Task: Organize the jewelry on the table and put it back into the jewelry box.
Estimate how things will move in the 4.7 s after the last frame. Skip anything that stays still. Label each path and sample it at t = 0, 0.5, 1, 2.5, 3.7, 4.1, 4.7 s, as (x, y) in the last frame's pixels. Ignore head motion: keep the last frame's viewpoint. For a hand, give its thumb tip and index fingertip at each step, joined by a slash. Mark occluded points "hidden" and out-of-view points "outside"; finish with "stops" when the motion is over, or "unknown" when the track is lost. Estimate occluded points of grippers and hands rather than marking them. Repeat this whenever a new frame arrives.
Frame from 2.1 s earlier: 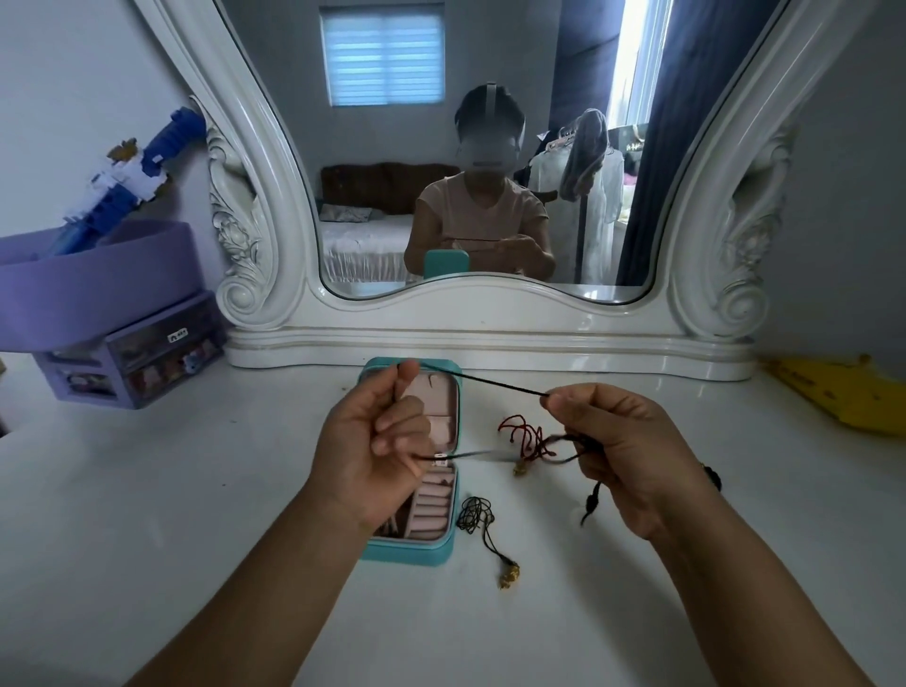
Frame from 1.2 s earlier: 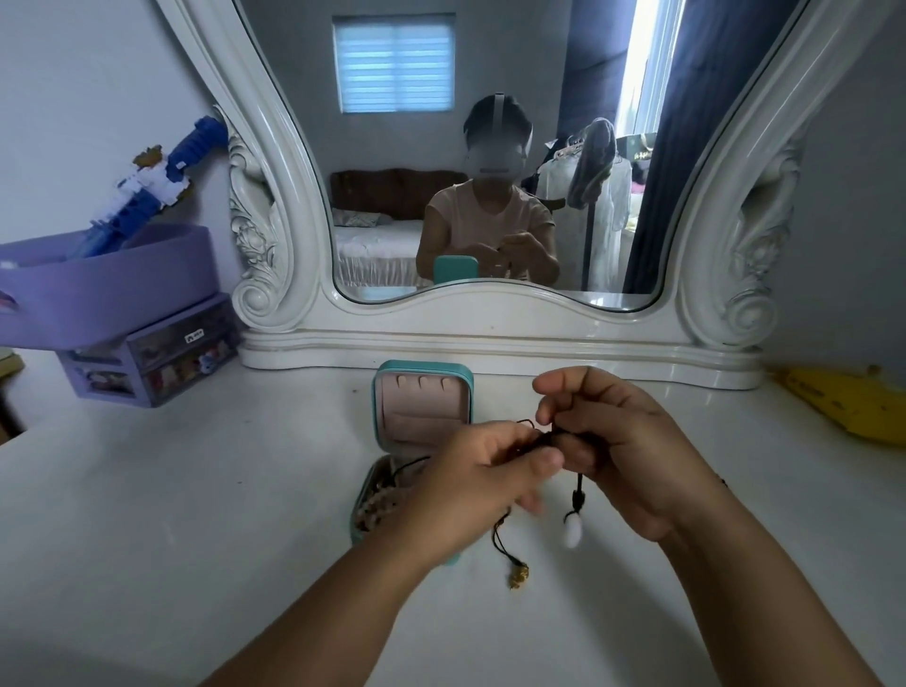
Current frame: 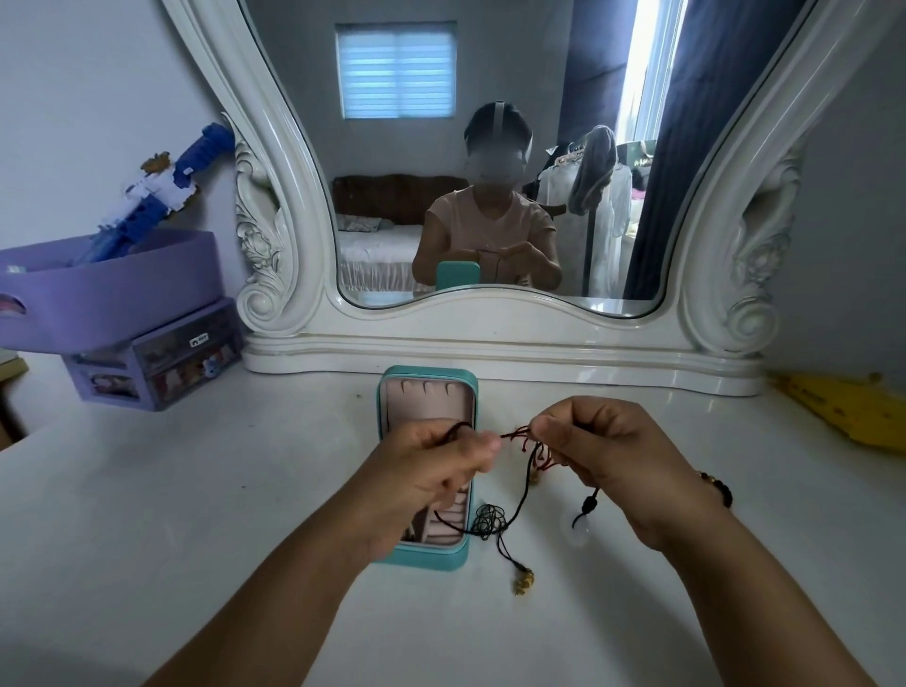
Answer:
black cord necklace with white pendant: (521, 460) (501, 469) (430, 421) (418, 420) (404, 428) (410, 410) (409, 404)
left hand: (512, 451)/(486, 476) (503, 479)/(501, 471) (375, 390)/(395, 350) (399, 396)/(402, 394) (403, 393)/(410, 396) (402, 388)/(399, 397) (397, 381)/(379, 409)
right hand: (529, 420)/(534, 441) (505, 457)/(510, 467) (488, 459)/(480, 465) (412, 409)/(410, 424) (401, 399)/(395, 388) (422, 390)/(415, 385) (421, 384)/(420, 393)

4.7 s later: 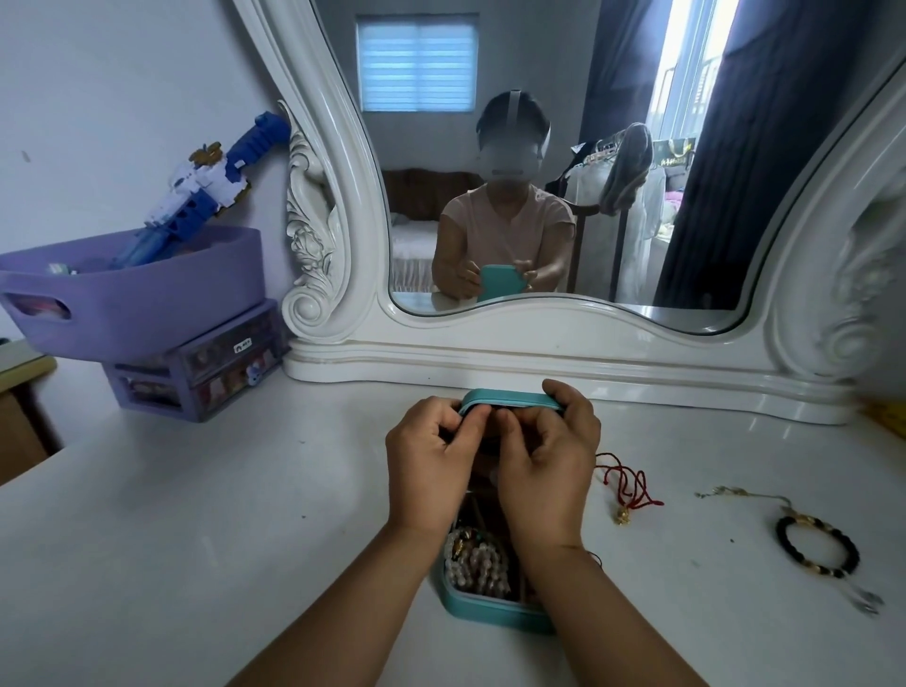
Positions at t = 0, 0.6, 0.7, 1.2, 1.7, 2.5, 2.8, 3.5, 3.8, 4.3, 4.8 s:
red cord with gold charm: (626, 486) (626, 486) (626, 486) (626, 486) (626, 486) (626, 486) (626, 486) (633, 487) (639, 485) (628, 476) (516, 500)
left hand: (479, 407)/(460, 439) (477, 408)/(452, 443) (476, 416)/(452, 447) (460, 452)/(469, 465) (476, 460)/(482, 446) (470, 461)/(450, 442) (469, 458)/(448, 423) (454, 452)/(472, 393) (495, 464)/(504, 440) (621, 505)/(623, 443) (511, 492)/(513, 480)
right hand: (506, 411)/(503, 421) (505, 418)/(504, 434) (495, 425)/(497, 438) (485, 492)/(502, 480) (500, 450)/(513, 454) (501, 458)/(497, 451) (492, 472)/(483, 462) (627, 471)/(656, 498) (632, 490)/(634, 494) (584, 462)/(589, 463) (600, 450)/(595, 454)

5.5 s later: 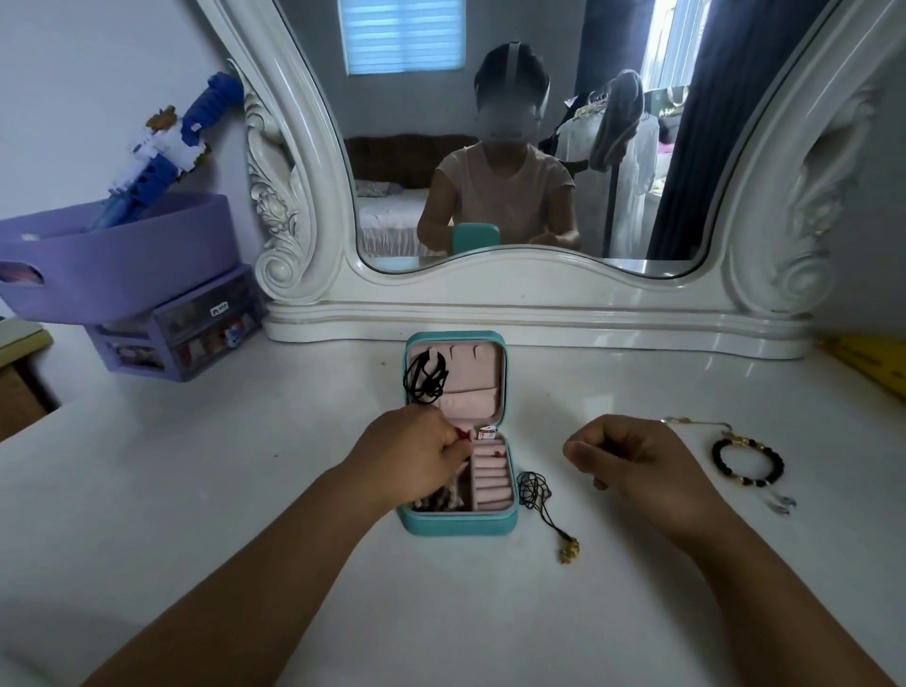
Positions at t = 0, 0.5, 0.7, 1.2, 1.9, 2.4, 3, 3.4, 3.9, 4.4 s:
thin dark cord necklace with gold pendant: (544, 510) (544, 510) (536, 500) (540, 487) (479, 421) (459, 475) (460, 483) stops
left hand: (475, 445)/(442, 476) (468, 442)/(468, 441) (463, 440)/(449, 465) (430, 418)/(433, 437) (449, 473)/(451, 479) (405, 431)/(393, 458) (419, 455)/(422, 460) (421, 450)/(418, 453) (662, 472)/(662, 459) (818, 518)/(787, 482)
right hand: (565, 447)/(570, 461) (557, 558)/(583, 542) (548, 543)/(550, 499) (534, 496)/(531, 497) (466, 426)/(467, 436) (455, 462)/(444, 468) (470, 475)/(457, 483) (494, 458)/(483, 461) (738, 481)/(743, 494) (800, 495)/(785, 481)

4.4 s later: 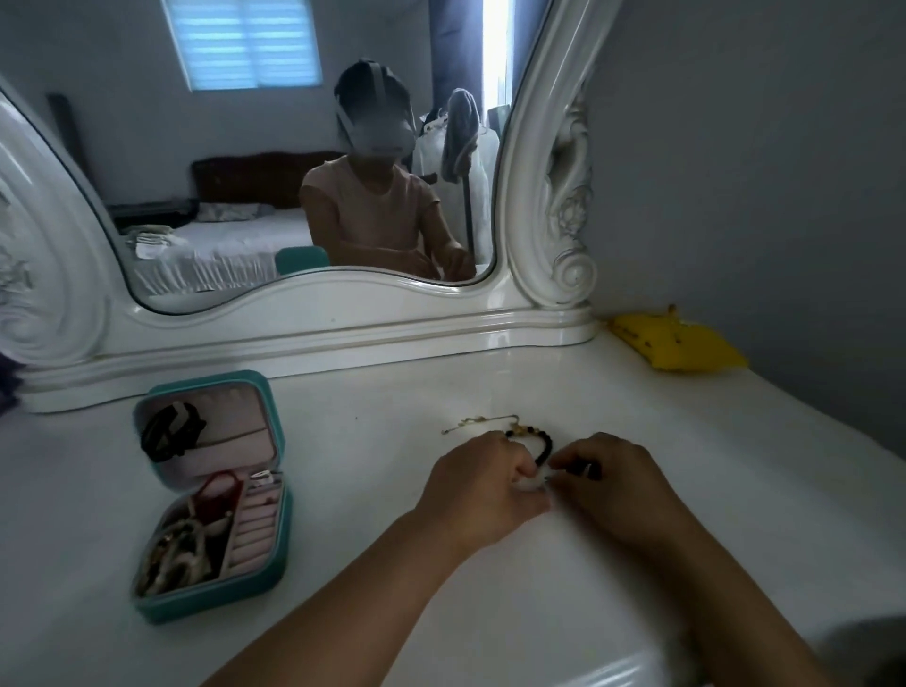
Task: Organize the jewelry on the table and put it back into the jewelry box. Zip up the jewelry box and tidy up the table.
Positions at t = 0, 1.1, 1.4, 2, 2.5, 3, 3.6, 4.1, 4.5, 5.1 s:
teal jewelry box: (212, 496) (212, 496) (212, 496) (212, 496) (212, 496) (212, 496) (212, 496) (212, 496) (212, 496) (214, 528)
black and gold bead bracelet: (528, 446) (522, 447) (520, 447) (520, 454) (623, 423) (679, 431) (689, 442) (689, 442) hidden hidden
thin gold chain: (480, 421) (480, 421) (485, 421) (493, 420) (499, 420) (551, 419) (582, 417) stops
left hand: (558, 491)/(543, 462) (588, 423)/(586, 408) (502, 415)/(522, 403) (513, 408)/(512, 415) (595, 384)/(598, 399) (645, 404)/(647, 413) (622, 384)/(626, 390) (293, 445)/(295, 453) (157, 447)/(132, 404) (130, 500)/(143, 473)
right hand: (553, 471)/(544, 461) (642, 427)/(645, 416) (538, 446)/(509, 442) (537, 459)/(537, 467) (657, 407)/(659, 413) (722, 426)/(722, 437) (700, 420)/(700, 421) (348, 464)/(341, 476) (219, 468)/(269, 378) (165, 562)/(221, 425)

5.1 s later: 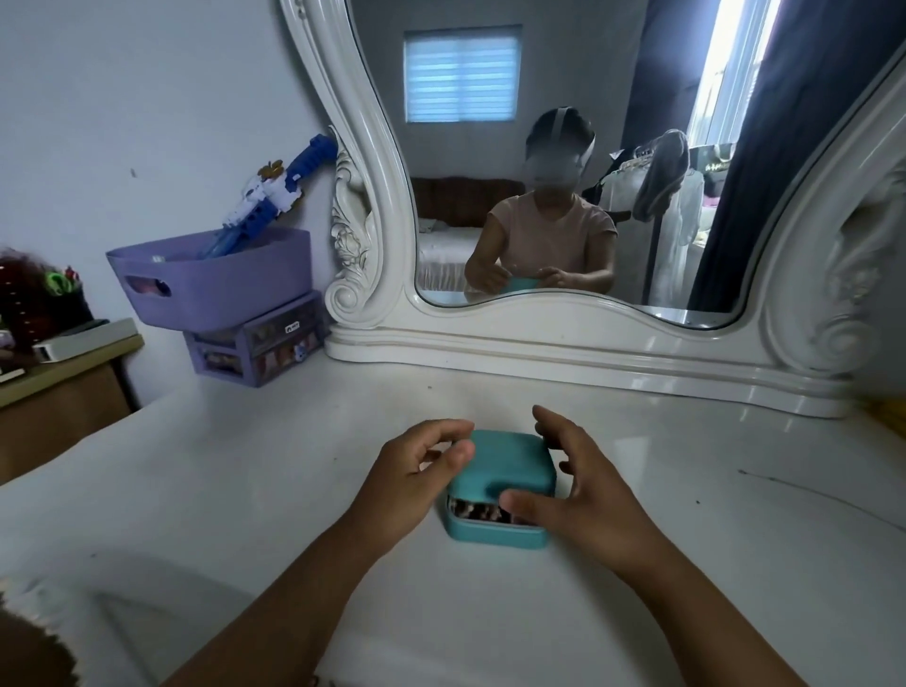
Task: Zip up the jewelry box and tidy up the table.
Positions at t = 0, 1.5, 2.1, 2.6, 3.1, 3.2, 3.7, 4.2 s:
teal jewelry box: (500, 484) (522, 498) (518, 507) (511, 509) (492, 445) (497, 441) (533, 451) (550, 432)
left hand: (475, 442)/(478, 424) (499, 553)/(521, 443) (495, 536)/(520, 437) (489, 535)/(516, 440) (493, 496)/(478, 416) (508, 495)/(482, 416) (533, 512)/(522, 423) (521, 456)/(525, 452)
right hand: (498, 496)/(529, 404) (597, 468)/(557, 461) (599, 482)/(570, 473) (584, 483)/(569, 476) (561, 476)/(554, 484) (548, 480)/(546, 491) (551, 431)/(560, 393) (555, 428)/(592, 381)

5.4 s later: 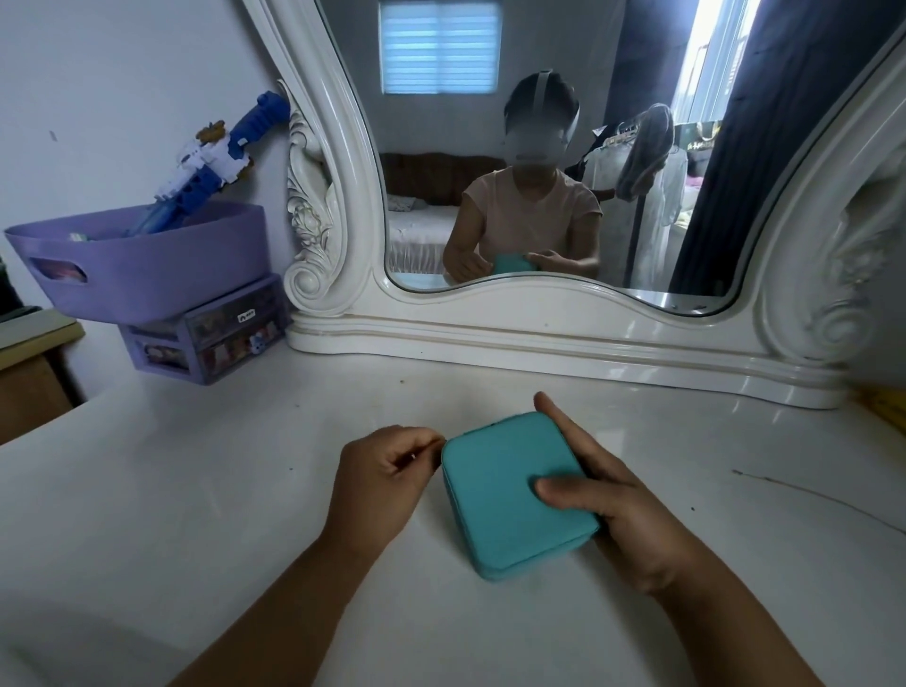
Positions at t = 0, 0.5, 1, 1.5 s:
teal jewelry box: (518, 494) (545, 451) (529, 439) (551, 431)
left hand: (436, 448)/(455, 448) (508, 498)/(481, 407) (528, 501)/(512, 390) (541, 480)/(521, 380)
right hand: (538, 497)/(533, 401) (565, 437)/(564, 391) (529, 473)/(556, 406) (553, 460)/(589, 394)

